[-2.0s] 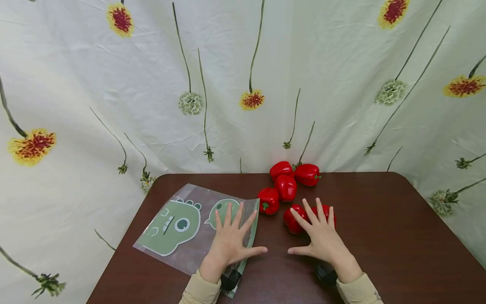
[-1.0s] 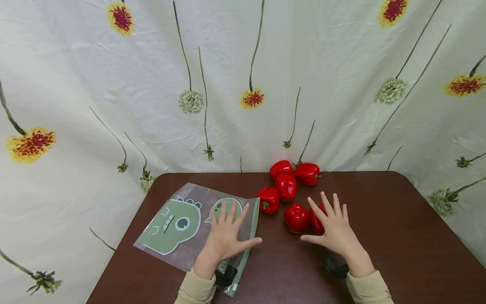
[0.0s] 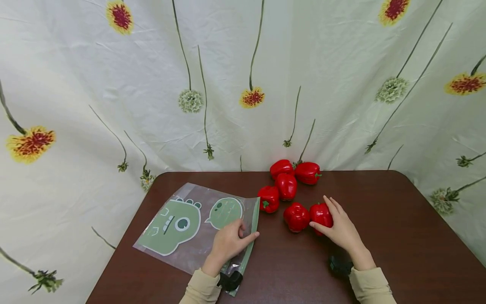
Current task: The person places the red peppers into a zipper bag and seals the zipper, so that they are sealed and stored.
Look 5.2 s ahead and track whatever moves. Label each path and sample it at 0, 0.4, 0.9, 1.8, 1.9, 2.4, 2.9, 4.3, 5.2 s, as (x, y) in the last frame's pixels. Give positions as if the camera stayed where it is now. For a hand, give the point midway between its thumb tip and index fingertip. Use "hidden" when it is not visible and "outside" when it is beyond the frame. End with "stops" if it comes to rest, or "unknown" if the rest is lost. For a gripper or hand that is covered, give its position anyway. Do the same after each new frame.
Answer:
clear zipper bag with green dinosaur print: (200, 232) (201, 235) (200, 236) (199, 236) (201, 235) (204, 234) (204, 235) (203, 236) (201, 243)
red bell pepper: (321, 217) (322, 216) (323, 216) (324, 215) (324, 213) (321, 207) (293, 203) (257, 211) (258, 220)
left hand: (241, 233) (242, 236) (243, 237) (237, 223) (238, 223) (240, 227) (240, 226) (241, 221) (238, 220)
right hand: (307, 209) (311, 207) (312, 208) (314, 205) (314, 204) (312, 197) (284, 194) (249, 200) (253, 200)

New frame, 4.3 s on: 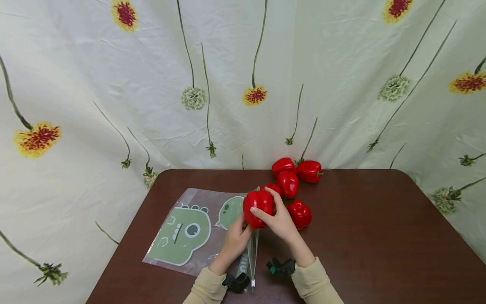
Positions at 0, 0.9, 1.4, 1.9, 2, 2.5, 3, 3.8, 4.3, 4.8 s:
clear zipper bag with green dinosaur print: (206, 232) (203, 239) (202, 239) (202, 238) (203, 238) (207, 232) (212, 222) stops
red bell pepper: (259, 208) (260, 217) (258, 218) (258, 218) (258, 218) (257, 221) (251, 220) (245, 217) stops
left hand: (243, 219) (240, 217) (238, 216) (239, 217) (239, 217) (238, 216) (237, 214) (233, 212) stops
right hand: (251, 198) (255, 198) (255, 203) (253, 203) (253, 203) (251, 204) (250, 209) (270, 202) (287, 202) (287, 210)

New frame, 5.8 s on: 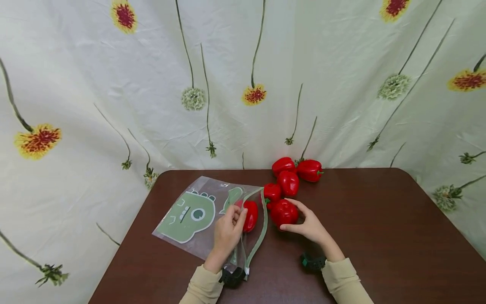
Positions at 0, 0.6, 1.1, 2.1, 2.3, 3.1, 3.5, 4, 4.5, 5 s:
red bell pepper: (246, 216) (246, 216) (240, 216) (236, 215) stops
red bell pepper: (284, 214) (271, 213) (262, 213) (255, 215) (255, 221) stops
right hand: (274, 211) (261, 209) (252, 212) (243, 214) (242, 215) (264, 201) (270, 197) (267, 192) (264, 192) (267, 198)

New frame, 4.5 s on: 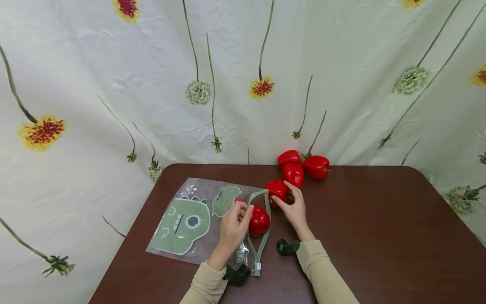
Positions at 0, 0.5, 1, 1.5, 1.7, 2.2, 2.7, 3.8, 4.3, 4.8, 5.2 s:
red bell pepper: (240, 209) (240, 209) (240, 209) (240, 209) (240, 209) (229, 213) (221, 216) (211, 218) (210, 216) (206, 212) (202, 212)
red bell pepper: (257, 221) (257, 221) (257, 221) (257, 221) (257, 221) (251, 222) hidden hidden (224, 219) (222, 217) (217, 217)
red bell pepper: (276, 193) (279, 199) (281, 206) (284, 212) (282, 214) (276, 217) (268, 221) (261, 217) (259, 217) (253, 222) (249, 225)
right hand: (269, 188) (272, 195) (276, 202) (279, 209) (277, 209) (271, 212) (263, 216) (254, 216) (253, 218) (246, 223) (243, 227)

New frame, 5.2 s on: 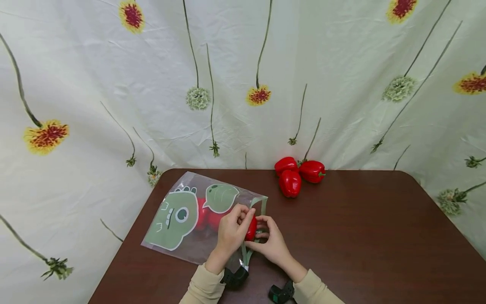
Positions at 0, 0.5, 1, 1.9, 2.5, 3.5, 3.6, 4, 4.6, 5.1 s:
red bell pepper: (247, 227) (245, 229) (245, 229) (245, 229) (245, 229) (245, 229) (245, 229) (242, 230) (222, 233) (223, 233)
red bell pepper: (290, 183) (290, 183) (290, 183) (290, 183) (289, 189) (276, 221) (274, 223) (266, 232) (259, 230) (253, 225)
right hand: (241, 229) (257, 223) (281, 199) (283, 184) (285, 190) (274, 221) (272, 224) (263, 231) (252, 230) (247, 226)

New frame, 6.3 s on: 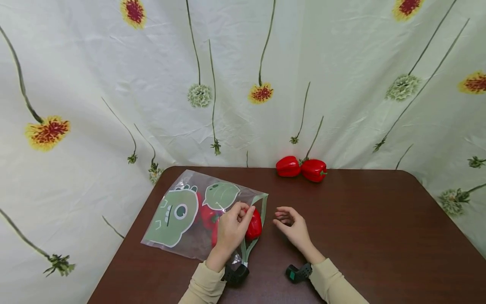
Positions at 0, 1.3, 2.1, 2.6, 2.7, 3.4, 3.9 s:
red bell pepper: (314, 170) (314, 170) (315, 169) (314, 171) (314, 172) (308, 188) (295, 200)
right hand: (266, 214) (309, 175) (311, 171) (310, 175) (310, 176) (305, 193) (292, 206)

